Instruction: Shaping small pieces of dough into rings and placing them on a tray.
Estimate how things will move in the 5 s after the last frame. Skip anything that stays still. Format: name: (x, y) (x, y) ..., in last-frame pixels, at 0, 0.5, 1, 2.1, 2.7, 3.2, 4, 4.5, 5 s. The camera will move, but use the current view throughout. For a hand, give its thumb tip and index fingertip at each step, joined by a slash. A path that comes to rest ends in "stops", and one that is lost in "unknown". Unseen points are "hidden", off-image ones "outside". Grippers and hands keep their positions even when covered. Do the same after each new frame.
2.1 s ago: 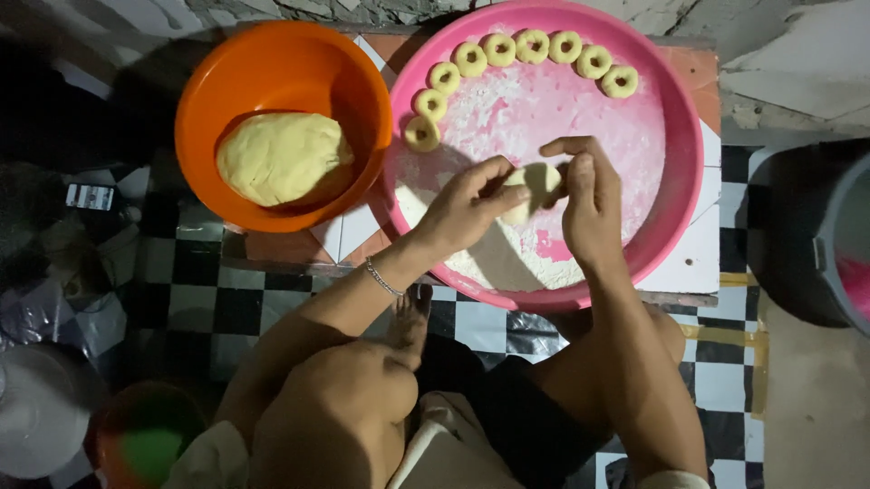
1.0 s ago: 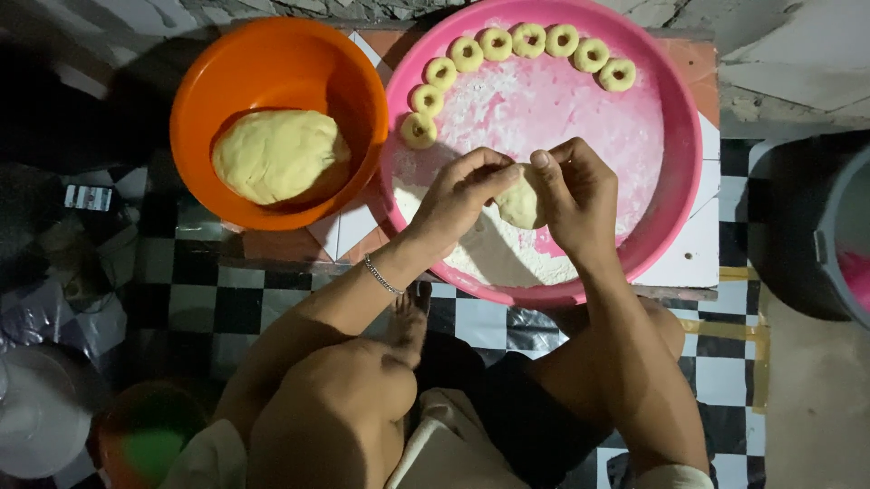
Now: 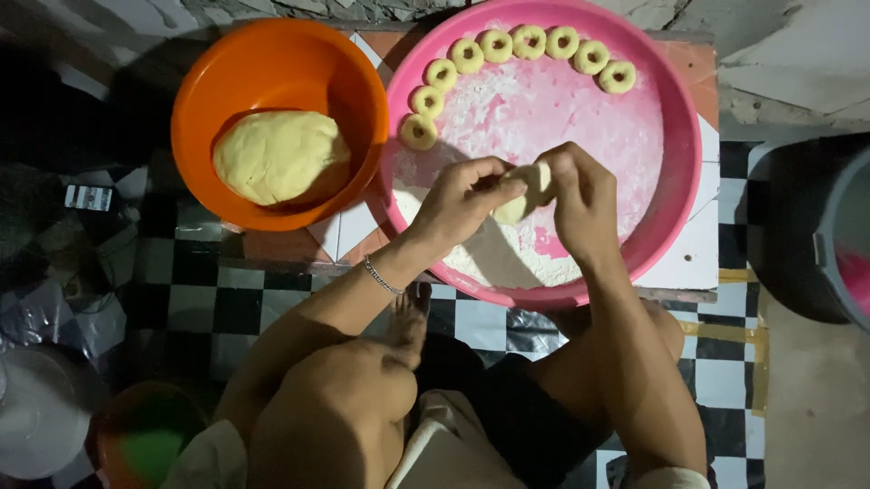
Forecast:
small piece of pale yellow dough: (522, 192) (516, 195) (524, 203) (514, 197) (502, 207) (516, 194) (521, 200) (515, 200) (514, 207)
left hand: (528, 182)/(516, 195) (527, 177)/(525, 178) (529, 180)/(530, 177) (518, 167)/(516, 151) (504, 175)/(506, 149) (518, 177)/(512, 154) (522, 184)/(517, 146) (526, 198)/(523, 144) (525, 194)/(518, 149)
right hand: (556, 150)/(534, 172) (531, 156)/(519, 173) (537, 155)/(536, 187) (532, 157)/(528, 180) (518, 167)/(516, 206) (540, 153)/(534, 183) (546, 154)/(535, 174) (537, 158)/(517, 174) (521, 165)/(522, 183)

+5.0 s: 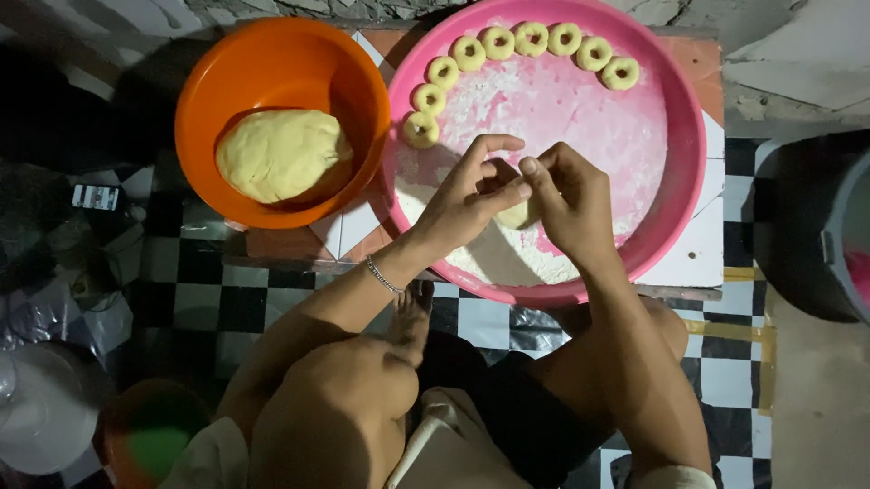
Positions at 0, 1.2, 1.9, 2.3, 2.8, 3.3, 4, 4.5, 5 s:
left hand: (527, 192)/(520, 147) (522, 186)/(521, 172) (514, 170)/(519, 172) (521, 167)/(519, 180) (522, 162)/(519, 183) (513, 171)/(510, 154) (520, 177)/(513, 139) (527, 191)/(527, 185) (530, 199)/(522, 208)
right hand: (523, 163)/(524, 181) (524, 164)/(535, 169) (532, 160)/(520, 180) (559, 153)/(529, 177) (530, 158)/(523, 186) (536, 152)/(535, 188) (537, 158)/(535, 198) (557, 148)/(544, 180) (551, 158)/(540, 176)

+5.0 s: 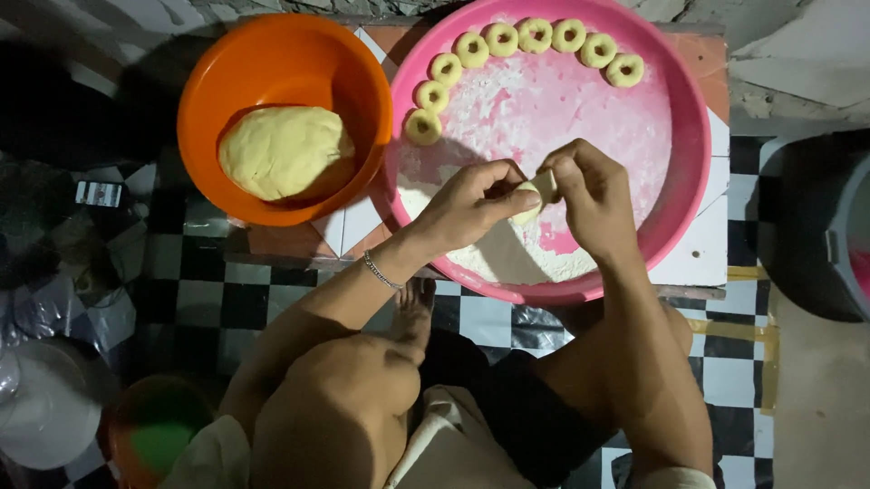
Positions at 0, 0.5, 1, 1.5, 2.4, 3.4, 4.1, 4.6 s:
small piece of pale yellow dough: (531, 196) (524, 210) (525, 199) (526, 200) (527, 170) (522, 174) (528, 186) (522, 192)
left hand: (534, 197)/(525, 206) (534, 174)/(530, 173) (529, 175)/(531, 185) (522, 171)/(516, 146) (510, 157)/(519, 143) (517, 162)/(502, 163) (530, 176)/(526, 163) (525, 175)/(526, 176)
right hand: (555, 156)/(544, 173) (535, 158)/(539, 193) (546, 149)/(543, 187) (547, 150)/(539, 171) (532, 174)/(542, 156) (526, 192)/(534, 162) (533, 182)/(538, 165) (526, 189)/(534, 160)

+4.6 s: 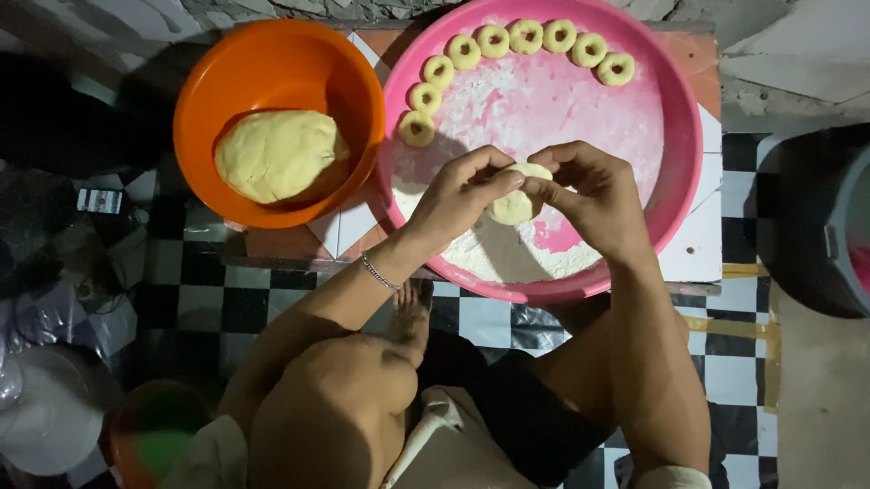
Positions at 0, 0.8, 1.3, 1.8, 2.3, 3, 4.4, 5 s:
left hand: (519, 176)/(521, 176) (500, 168)/(510, 159) (513, 174)/(511, 155) (500, 173)/(503, 161) (515, 179)/(507, 153) (518, 183)/(509, 171) (507, 179)/(512, 159) (502, 174)/(507, 161)

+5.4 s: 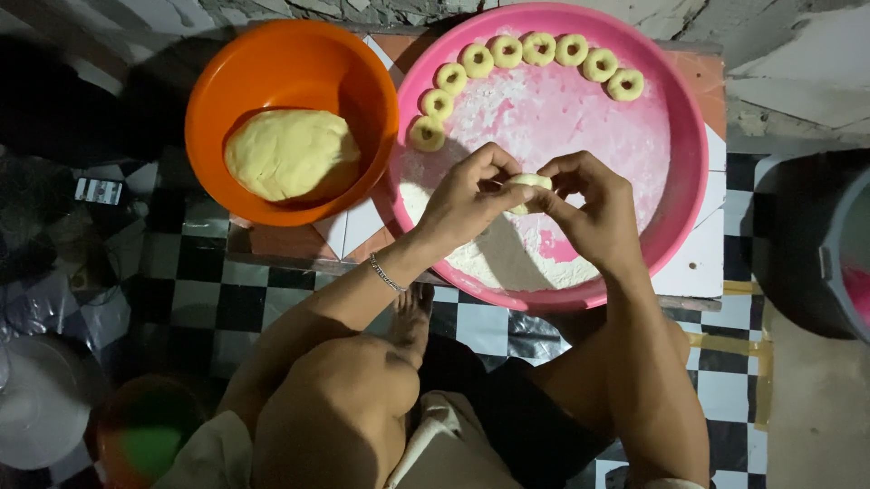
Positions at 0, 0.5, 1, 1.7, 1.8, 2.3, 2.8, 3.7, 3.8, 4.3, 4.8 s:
small piece of pale yellow dough: (527, 192) (519, 192) (530, 184) (524, 184) (528, 181) (526, 185) (515, 185) (518, 180) (514, 180) (528, 178) (528, 178)
left hand: (525, 190)/(520, 177) (517, 181)/(520, 170) (524, 190)/(520, 179) (519, 180)/(524, 173) (518, 180)/(521, 176) (521, 178)/(524, 172) (509, 178)/(514, 167) (517, 182)/(520, 179) (509, 177)/(522, 176) (520, 179)/(518, 176) (520, 182)/(528, 163)
right hand: (524, 198)/(542, 178) (525, 191)/(527, 180) (531, 189)/(543, 169) (518, 190)/(539, 167) (519, 185)/(540, 168) (519, 189)/(535, 158) (518, 187)/(525, 170) (527, 177)/(539, 166) (522, 182)/(526, 171) (526, 183)/(547, 164) (527, 180)/(544, 156)

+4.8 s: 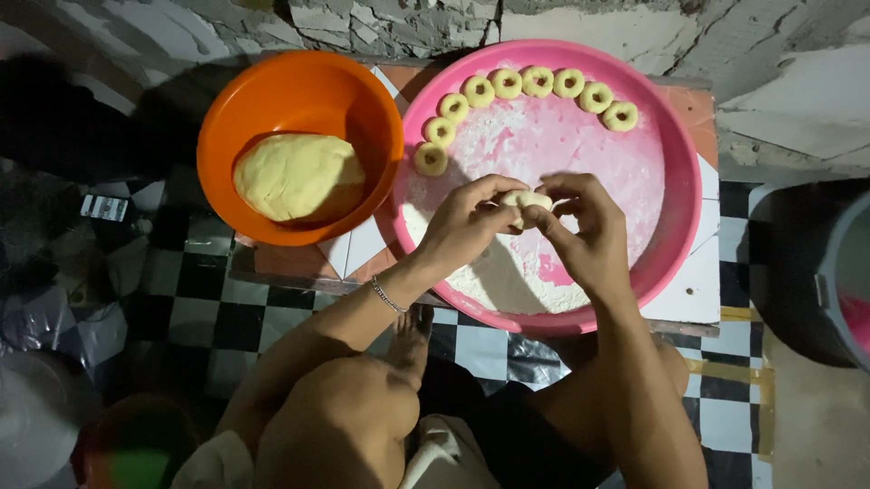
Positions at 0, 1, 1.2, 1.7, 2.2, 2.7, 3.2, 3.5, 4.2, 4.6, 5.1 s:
left hand: (517, 209)/(525, 191) (518, 206)/(517, 190) (511, 197)/(510, 188) (508, 201)/(517, 197) (518, 208)/(518, 198) (513, 202)/(520, 199) (510, 195)/(518, 191) (522, 213)/(520, 214) (520, 214)/(519, 209) (515, 212)/(525, 204) (513, 203)/(520, 201)
right hand: (523, 207)/(540, 185) (520, 209)/(536, 193) (522, 213)/(527, 194) (515, 215)/(525, 200) (523, 218)/(538, 196) (527, 213)/(530, 206) (527, 214)/(539, 195) (529, 209)/(545, 196) (524, 212)/(543, 196) (524, 216)/(532, 201) (525, 213)/(528, 204)

